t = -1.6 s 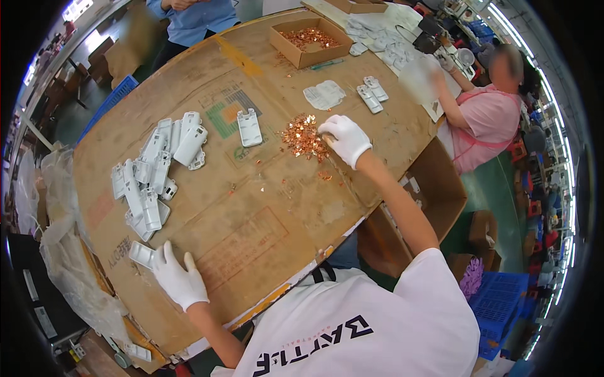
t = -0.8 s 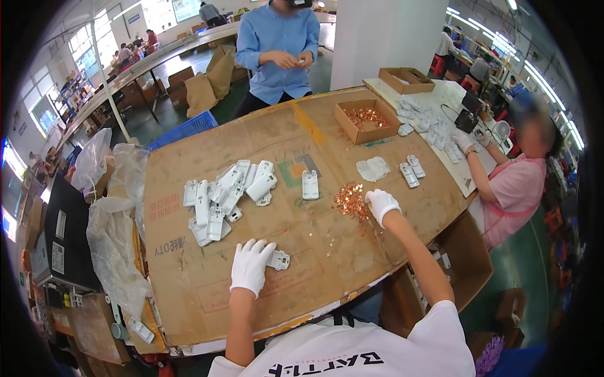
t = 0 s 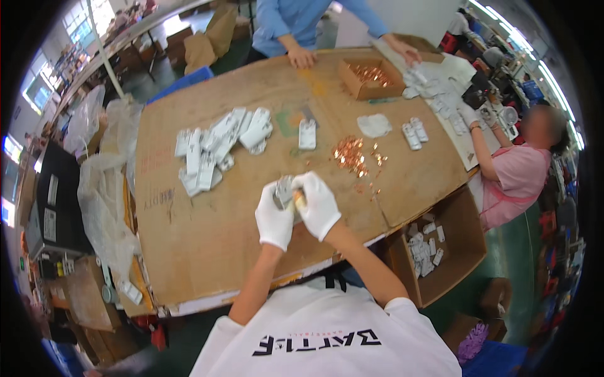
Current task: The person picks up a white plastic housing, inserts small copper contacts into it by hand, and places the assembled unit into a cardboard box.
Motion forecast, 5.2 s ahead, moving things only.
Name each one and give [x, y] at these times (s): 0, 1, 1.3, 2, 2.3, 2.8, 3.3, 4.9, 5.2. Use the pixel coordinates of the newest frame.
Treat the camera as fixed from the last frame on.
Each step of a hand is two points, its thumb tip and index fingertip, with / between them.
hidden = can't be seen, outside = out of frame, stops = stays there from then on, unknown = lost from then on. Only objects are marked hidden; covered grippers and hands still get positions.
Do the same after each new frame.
white plastic housing: [287, 195] [299, 210] [298, 209] [297, 194] [300, 196] [301, 193] [304, 195] [320, 187] [401, 129]
left hand: [291, 199]/[283, 184] [293, 206]/[292, 198] [290, 205]/[290, 197] [295, 190]/[295, 181] [296, 194]/[300, 184] [293, 193]/[300, 182] [298, 195]/[304, 184] [313, 193]/[313, 179] [265, 129]/[257, 114]
right hand: [297, 195]/[297, 188] [300, 202]/[299, 197] [302, 203]/[300, 197] [300, 215]/[305, 188] [305, 214]/[308, 191] [303, 217]/[299, 192] [305, 218]/[304, 199] [325, 201]/[329, 186] [400, 133]/[407, 126]

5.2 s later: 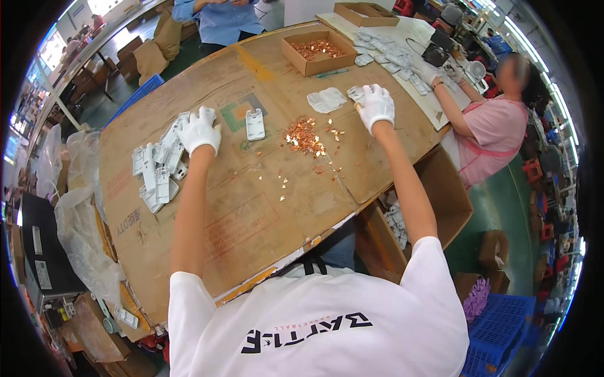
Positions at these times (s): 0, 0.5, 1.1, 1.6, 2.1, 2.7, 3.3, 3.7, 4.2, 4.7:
white plastic housing: hidden [192, 143] [255, 212] [265, 205] [276, 202] [274, 194] [257, 190] [260, 196] stops
left hand: [216, 124]/[205, 111] [203, 153]/[201, 140] [257, 194]/[270, 191] [267, 191]/[275, 180] [284, 205]/[285, 188] [277, 195]/[274, 178] [262, 193]/[255, 176] [263, 196]/[255, 180] [263, 196]/[256, 179] [266, 198]/[260, 183]
right hand: [359, 102]/[365, 93] [326, 161]/[323, 159] [326, 162]/[326, 161] [344, 157]/[347, 157] [353, 160]/[350, 160] [346, 159]/[344, 156] [297, 159]/[294, 151] [265, 188]/[261, 181] [261, 183]/[263, 168] [267, 187]/[261, 175]

